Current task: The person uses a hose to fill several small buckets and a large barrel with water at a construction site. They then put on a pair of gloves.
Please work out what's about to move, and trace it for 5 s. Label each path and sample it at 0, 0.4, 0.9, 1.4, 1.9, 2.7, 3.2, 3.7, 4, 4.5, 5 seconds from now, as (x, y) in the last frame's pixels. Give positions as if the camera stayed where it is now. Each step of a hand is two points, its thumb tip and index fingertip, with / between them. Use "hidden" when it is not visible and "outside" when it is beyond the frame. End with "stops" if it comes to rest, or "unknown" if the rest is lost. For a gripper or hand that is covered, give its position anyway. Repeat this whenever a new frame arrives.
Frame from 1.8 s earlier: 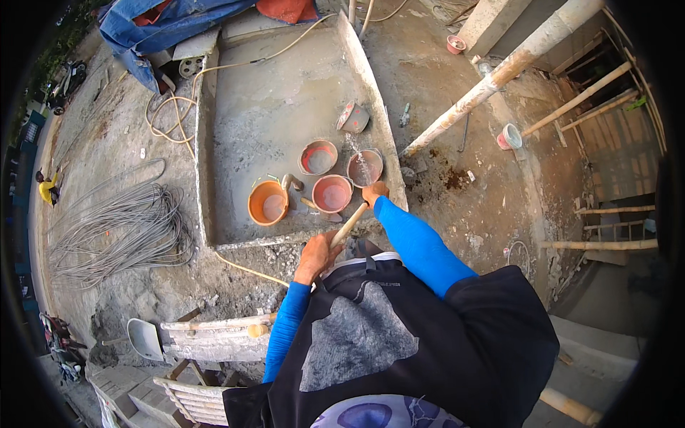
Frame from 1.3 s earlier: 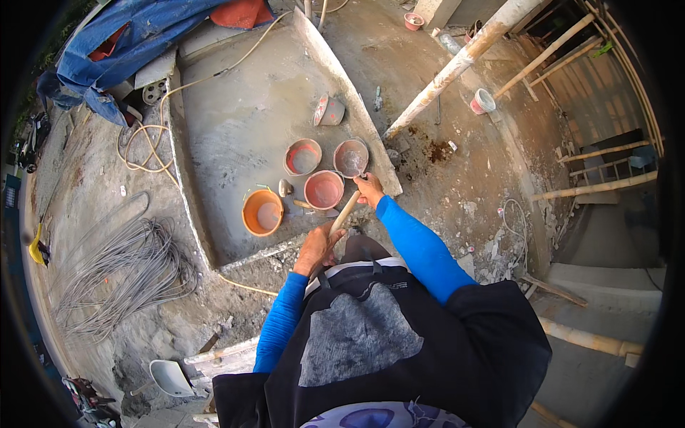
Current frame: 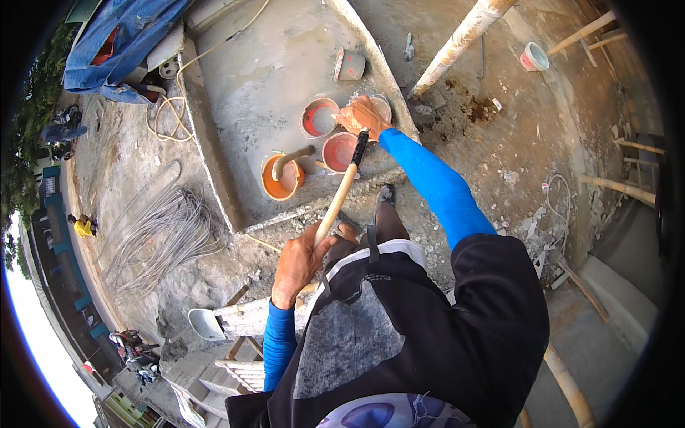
long yellowish water hose with black tip: (339, 198) (340, 187) (369, 175) (370, 205) (347, 178) (319, 224) (316, 235) (312, 247) (313, 250) (318, 261) (318, 262)
left hand: (334, 240)/(326, 228) (341, 220)/(332, 218) (370, 207)/(359, 205) (331, 117)/(351, 127) (344, 152)/(369, 172) (278, 289)/(269, 287) (265, 291)/(256, 290) (260, 298)/(248, 296) (262, 300)/(247, 299) (265, 313)/(243, 310) (266, 310)/(244, 307)
right hand: (336, 115)/(347, 115) (366, 96)/(350, 108) (371, 103)/(372, 108) (350, 114)/(349, 105) (329, 72)/(327, 67) (323, 114)/(330, 116) (335, 131)/(342, 135) (333, 145)/(338, 149) (330, 150)/(336, 153) (325, 163)/(333, 166) (328, 166)/(335, 171)

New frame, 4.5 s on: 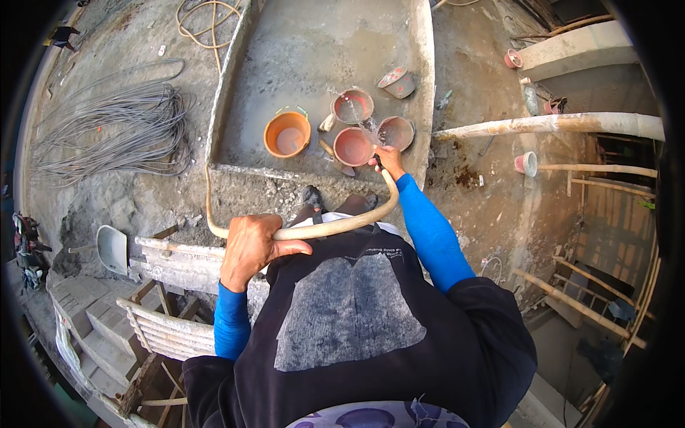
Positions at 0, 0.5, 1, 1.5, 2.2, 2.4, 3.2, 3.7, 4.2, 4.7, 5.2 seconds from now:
long yellowish water hose with black tip: (350, 224) (349, 225) (348, 223) (346, 225) (346, 220) (347, 219) (345, 219) (342, 214) (346, 215) (345, 224) (332, 224)
left hand: (309, 254)/(267, 242) (314, 251)/(274, 238) (317, 249)/(278, 235) (316, 250)/(277, 237) (317, 244)/(280, 230) (319, 243)/(281, 228) (319, 241)/(282, 226) (313, 241)/(274, 227) (322, 246)/(286, 233) (327, 251)/(291, 239) (313, 255)/(272, 247)
right hand: (374, 144)/(374, 150) (375, 148)/(375, 155) (379, 150)/(379, 157) (379, 153)/(378, 159) (388, 148)/(387, 152) (391, 149)/(390, 154) (393, 153)/(392, 159) (382, 139)/(381, 145) (372, 164)/(373, 172) (370, 172)/(370, 181) (343, 167)/(341, 174)

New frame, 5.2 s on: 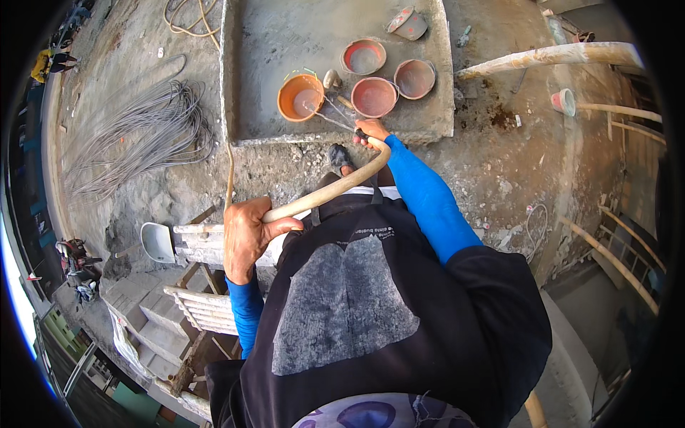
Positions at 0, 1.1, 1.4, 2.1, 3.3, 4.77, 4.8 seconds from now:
long yellowish water hose with black tip: (342, 186) (324, 185) (338, 178) (368, 182) (367, 178) (361, 183) (361, 184)
left hand: (304, 228)/(265, 224) (275, 232)/(241, 233) (293, 217)/(261, 217) (318, 207)/(286, 192) (322, 209)/(287, 201) (322, 221)/(286, 214) (322, 222)/(286, 214)
right hand: (356, 122)/(356, 129) (331, 104)/(337, 116) (364, 101)/(368, 112) (432, 119)/(430, 127) (427, 120)/(425, 132) (411, 122)/(409, 135) (412, 122)/(410, 135)

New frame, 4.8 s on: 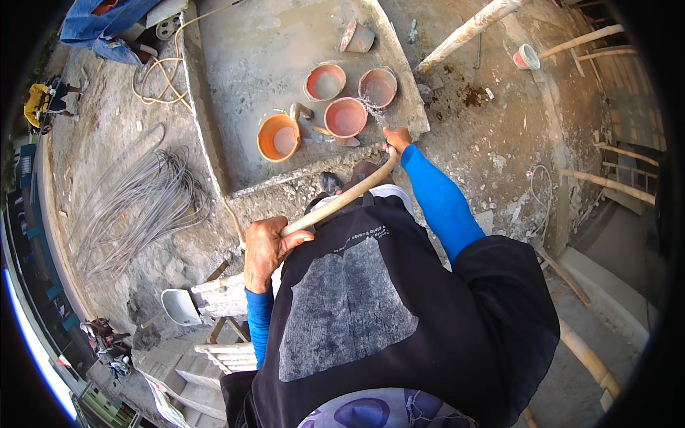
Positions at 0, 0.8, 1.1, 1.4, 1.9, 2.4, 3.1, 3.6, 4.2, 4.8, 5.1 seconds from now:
long yellowish water hose with black tip: (349, 196) (347, 186) (341, 188) (338, 192) (337, 188) (345, 185) (350, 185) (332, 188) (324, 203) (325, 200) (327, 194)
left hand: (314, 238)/(281, 240) (313, 229)/(282, 232) (308, 231)/(277, 235) (307, 233)/(276, 237) (307, 231)/(274, 234) (316, 226)/(288, 232) (307, 231)/(279, 238) (283, 235)/(258, 248) (274, 250)/(251, 262) (274, 251)/(251, 264) (277, 244)/(257, 259)
right hand: (383, 125)/(386, 138) (376, 117)/(380, 126) (365, 124)/(371, 134) (358, 127)/(362, 134) (356, 121)/(360, 128) (361, 114)/(360, 123) (346, 106)/(349, 110) (319, 126)/(324, 131) (306, 138)/(312, 141) (302, 142)/(307, 145) (306, 137)/(311, 140)

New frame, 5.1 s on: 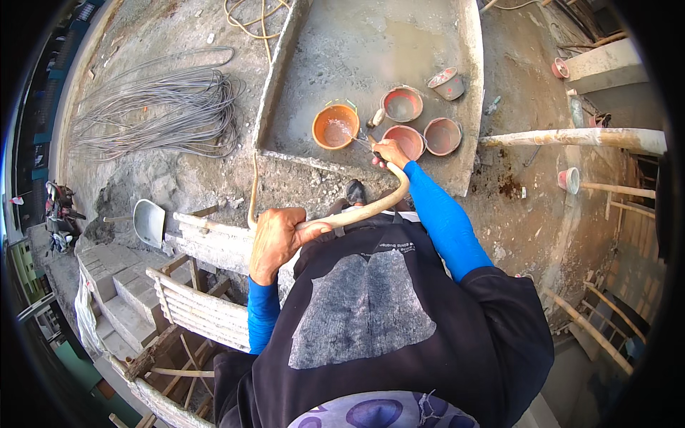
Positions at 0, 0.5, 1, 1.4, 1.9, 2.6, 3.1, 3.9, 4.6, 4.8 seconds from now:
long yellowish water hose with black tip: (375, 208) (380, 213) (355, 190) (336, 180) (236, 109) (405, 20) (578, 49) (537, 50) (543, 46) (530, 63)
left hand: (329, 230)/(295, 233) (336, 232)/(304, 232) (317, 224)/(285, 229) (295, 217)/(267, 225) (175, 150)/(141, 159) (401, 2)/outside outside (573, 24)/(565, 16) (545, 57)/(540, 70) (536, 72)/(532, 84)
right hand: (372, 146)/(373, 152) (378, 152)/(380, 159) (374, 125)/(368, 135) (351, 111)/(348, 122) (303, 104)/(301, 108) (402, 64)/(386, 79) (527, 183)/(517, 182) (569, 220)/(564, 218) (555, 63)/(535, 65) (530, 38)/(517, 46)

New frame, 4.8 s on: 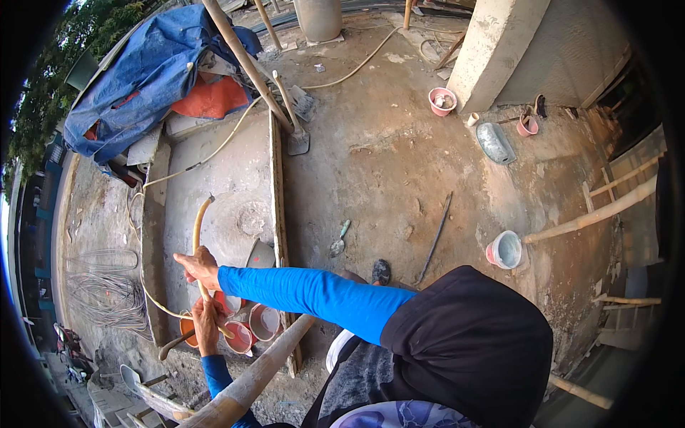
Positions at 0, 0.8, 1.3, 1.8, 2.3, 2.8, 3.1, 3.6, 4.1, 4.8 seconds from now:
long yellowish water hose with black tip: (200, 280) (246, 119) (268, 88) (235, 81) (182, 64) (197, 52) (208, 40) (228, 23) outside outside
left hand: (200, 297)/(212, 307) (246, 197)/(243, 204) (281, 86)/(299, 99) (245, 83)/(252, 92) (179, 73)/(182, 83) (185, 51)/(182, 64) (191, 45)/(189, 57) (194, 48)/(203, 54) (223, 52)/(225, 62) (291, 7)/(281, 21)
right hand: (176, 253)/(190, 259) (219, 112)/(226, 117) (234, 89)/(238, 97) (209, 67)/(214, 76) (245, 34)/(245, 38) (234, 41)/(232, 58) (237, 30)/(230, 41) (254, 2)/(249, 8) outside outside

